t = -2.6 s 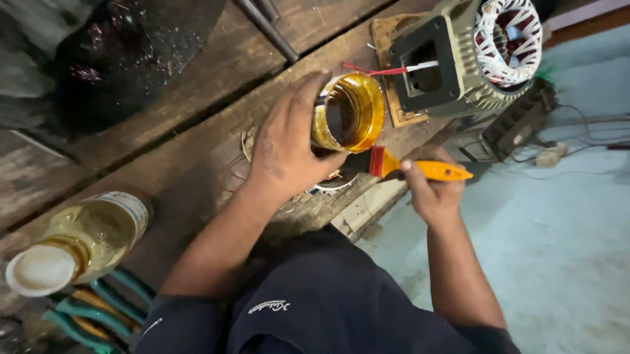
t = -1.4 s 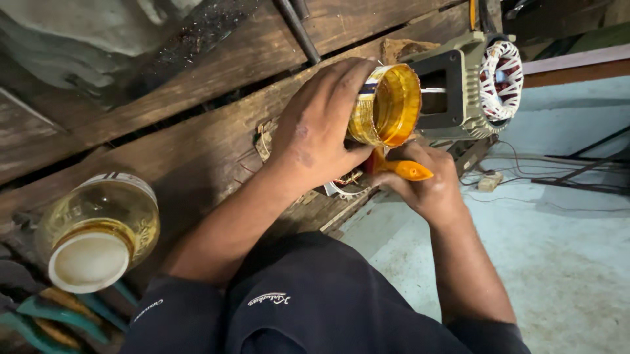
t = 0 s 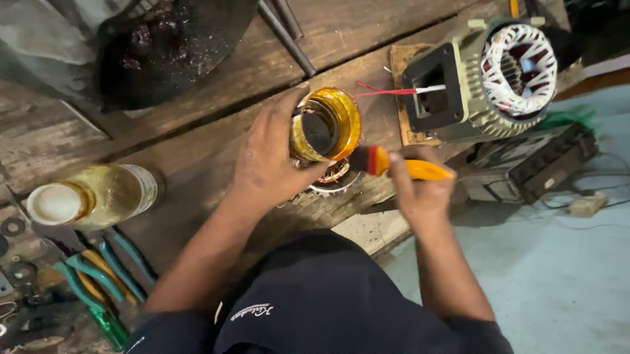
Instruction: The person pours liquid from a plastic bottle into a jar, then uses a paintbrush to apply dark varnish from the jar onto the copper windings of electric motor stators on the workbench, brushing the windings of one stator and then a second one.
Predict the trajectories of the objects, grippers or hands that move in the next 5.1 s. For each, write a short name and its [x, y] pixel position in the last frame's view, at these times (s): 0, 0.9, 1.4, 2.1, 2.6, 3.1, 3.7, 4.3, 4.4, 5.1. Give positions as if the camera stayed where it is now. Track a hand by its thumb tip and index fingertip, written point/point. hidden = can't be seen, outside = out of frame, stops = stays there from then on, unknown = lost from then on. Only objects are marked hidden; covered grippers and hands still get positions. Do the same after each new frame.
open jar of amber varnish: [324, 126] [327, 138] [324, 140] [318, 137] [329, 145] [347, 140] [336, 137] [303, 147] [300, 150] [302, 152]
wide orange-handled paintbrush: [396, 165] [389, 187] [386, 183] [392, 168] [413, 136] [426, 92] [433, 60] [402, 70] [387, 85] [382, 102]
left hand: [325, 162]/[296, 89] [326, 173]/[307, 98] [323, 173]/[304, 99] [321, 172]/[299, 100] [336, 175]/[308, 104] [349, 170]/[326, 108] [342, 169]/[310, 110] [323, 170]/[268, 130] [322, 169]/[266, 131] [324, 174]/[265, 138]
right hand: [400, 157]/[403, 158] [394, 168]/[397, 178] [393, 173]/[398, 178] [393, 164]/[401, 166] [407, 129]/[418, 126] [424, 81]/[432, 77] [438, 44]/[442, 33] [404, 67]/[409, 56] [387, 85]/[389, 73] [376, 105]/[376, 95]

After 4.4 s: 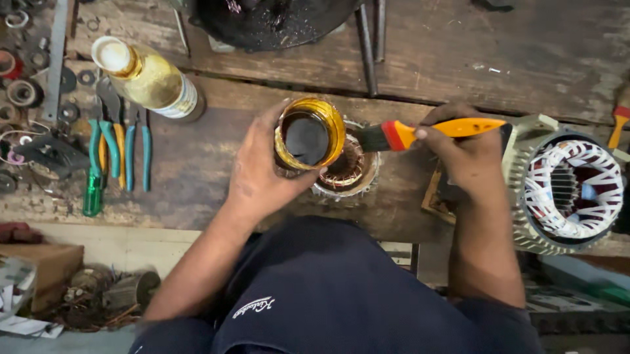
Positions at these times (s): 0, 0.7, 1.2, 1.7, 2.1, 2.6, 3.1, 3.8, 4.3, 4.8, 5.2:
open jar of amber varnish: [307, 136] [306, 138] [296, 150] [309, 143] [303, 145] [322, 141] [334, 124] [319, 116] [318, 112] [309, 114] [311, 111]
wide orange-handled paintbrush: [423, 133] [408, 144] [362, 176] [372, 168] [416, 163] [405, 179] [397, 177] [403, 179] [386, 163] [386, 131] [379, 132]
left hand: [319, 167]/[286, 101] [317, 172]/[281, 104] [311, 179]/[263, 121] [321, 175]/[274, 111] [314, 176]/[272, 114] [329, 175]/[296, 106] [338, 161]/[314, 85] [327, 150]/[300, 74] [330, 143]/[296, 68] [316, 151]/[284, 71] [318, 150]/[285, 70]
right hand: [423, 133]/[431, 123] [402, 143]/[407, 135] [353, 175]/[360, 163] [360, 170]/[368, 158] [416, 162]/[420, 156] [401, 175]/[403, 170] [395, 176]/[401, 170] [399, 182]/[405, 172] [392, 171]/[387, 151] [383, 146]/[374, 126] [380, 142]/[373, 125]

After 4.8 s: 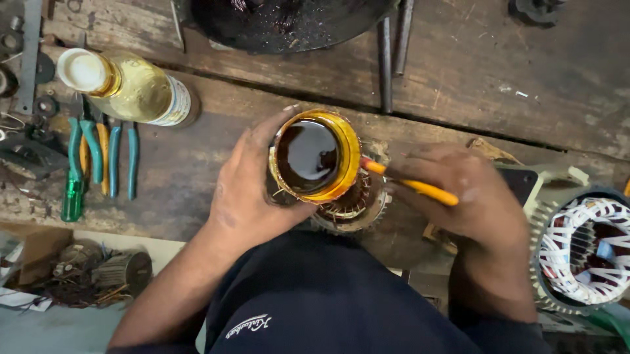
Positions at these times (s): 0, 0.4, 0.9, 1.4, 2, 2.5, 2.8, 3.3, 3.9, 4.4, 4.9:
open jar of amber varnish: [313, 157] [316, 155] [313, 163] [323, 157] [308, 179] [340, 175] [347, 172] [325, 166] [291, 152] [279, 148] [275, 143]
wide orange-handled paintbrush: [399, 178] [391, 178] [393, 177] [512, 182] [356, 203] [470, 204] [520, 229] [499, 212] [375, 228] [375, 232] [345, 212]
left hand: [318, 195]/[288, 110] [320, 194]/[289, 109] [321, 201]/[287, 117] [327, 195]/[297, 105] [304, 210]/[300, 135] [323, 206]/[337, 129] [327, 204]/[342, 127] [317, 199]/[315, 119] [289, 188]/[278, 108] [273, 187]/[263, 103] [266, 182]/[262, 97]
right hand: [393, 194]/[386, 171] [390, 190]/[384, 169] [393, 187]/[394, 171] [484, 179]/[492, 170] [348, 201]/[356, 196] [483, 197]/[489, 198] [538, 223]/[543, 219] [526, 214]/[526, 207] [378, 235]/[387, 230] [377, 236]/[389, 234] [340, 214]/[348, 209]

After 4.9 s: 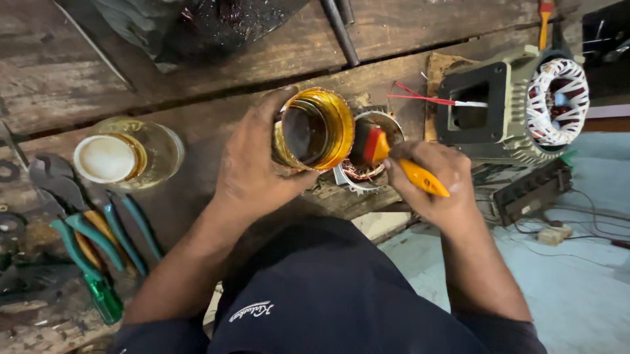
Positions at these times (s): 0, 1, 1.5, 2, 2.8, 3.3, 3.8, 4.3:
open jar of amber varnish: [313, 130] [314, 132] [322, 138] [337, 150] [381, 152] [380, 151] [370, 152] [334, 140]
wide orange-handled paintbrush: [396, 159] [391, 134] [415, 172] [400, 176] [452, 144] [469, 106] [473, 89] [437, 112]
left hand: [314, 170]/[289, 91] [319, 167]/[286, 93] [326, 171]/[296, 100] [341, 182]/[314, 116] [378, 180]/[368, 124] [371, 182]/[365, 127] [366, 181]/[354, 125] [346, 165]/[308, 113]
right hand: [391, 163]/[398, 156] [379, 131]/[392, 129] [413, 168]/[414, 165] [393, 178]/[399, 170] [445, 151]/[449, 132] [478, 95]/[480, 91] [498, 71]/[493, 67] [452, 110]/[448, 101]

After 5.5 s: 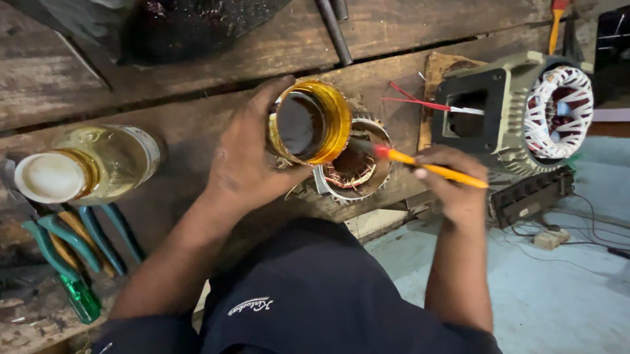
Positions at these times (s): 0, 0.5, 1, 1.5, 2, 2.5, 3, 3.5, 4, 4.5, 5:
open jar of amber varnish: [308, 123] [315, 128] [317, 132] [310, 133] [308, 136] [315, 145] [322, 157] [347, 176] [368, 188] [364, 188] [338, 186]
wide orange-handled paintbrush: [413, 162] [418, 167] [407, 167] [405, 146] [424, 143] [428, 159] [425, 174] [544, 160] [450, 172] [468, 124] [439, 111]
left hand: [314, 164]/[281, 80] [316, 166]/[290, 86] [316, 171]/[292, 92] [312, 171]/[282, 92] [309, 172]/[282, 96] [315, 182]/[293, 104] [323, 191]/[299, 119] [349, 204]/[324, 149] [367, 212]/[352, 167] [359, 212]/[345, 174] [348, 209]/[309, 171]
right hand: [420, 168]/[425, 159] [419, 172]/[425, 165] [407, 175]/[411, 169] [396, 158]/[396, 145] [425, 159]/[422, 144] [425, 171]/[426, 161] [427, 178]/[427, 171] [570, 160]/[571, 145] [447, 178]/[453, 162] [488, 112]/[493, 101] [474, 100]/[465, 92]

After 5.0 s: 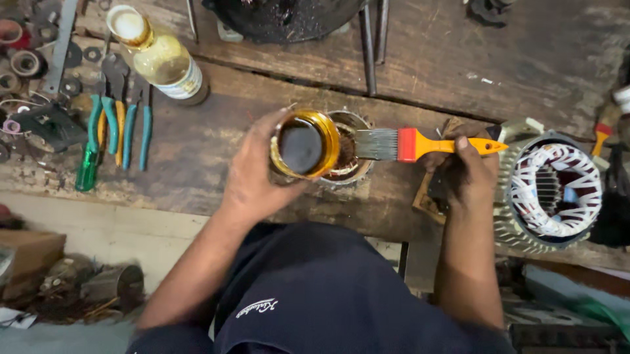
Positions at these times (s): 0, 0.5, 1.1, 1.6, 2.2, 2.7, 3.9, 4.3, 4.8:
open jar of amber varnish: [303, 146] [266, 137] [266, 125] [264, 121] [267, 123] [269, 125] [270, 138] [281, 146] [278, 151]
wide orange-handled paintbrush: [429, 146] [382, 144] [384, 157] [365, 179] [363, 184] [360, 164] [353, 155] [356, 154] [390, 145]
left hand: [309, 180]/[280, 112] [282, 168]/[240, 107] [278, 159]/[244, 92] [266, 155]/[251, 84] [266, 155]/[257, 85] [269, 158]/[257, 87] [275, 169]/[260, 103] [292, 176]/[264, 112] [287, 181]/[256, 117]
right hand: [461, 141]/[457, 136] [397, 140]/[399, 135] [392, 160]/[397, 156] [370, 190]/[381, 188] [365, 191]/[375, 189] [355, 168]/[368, 166] [350, 159]/[356, 150] [352, 158]/[355, 147] [396, 155]/[399, 139]

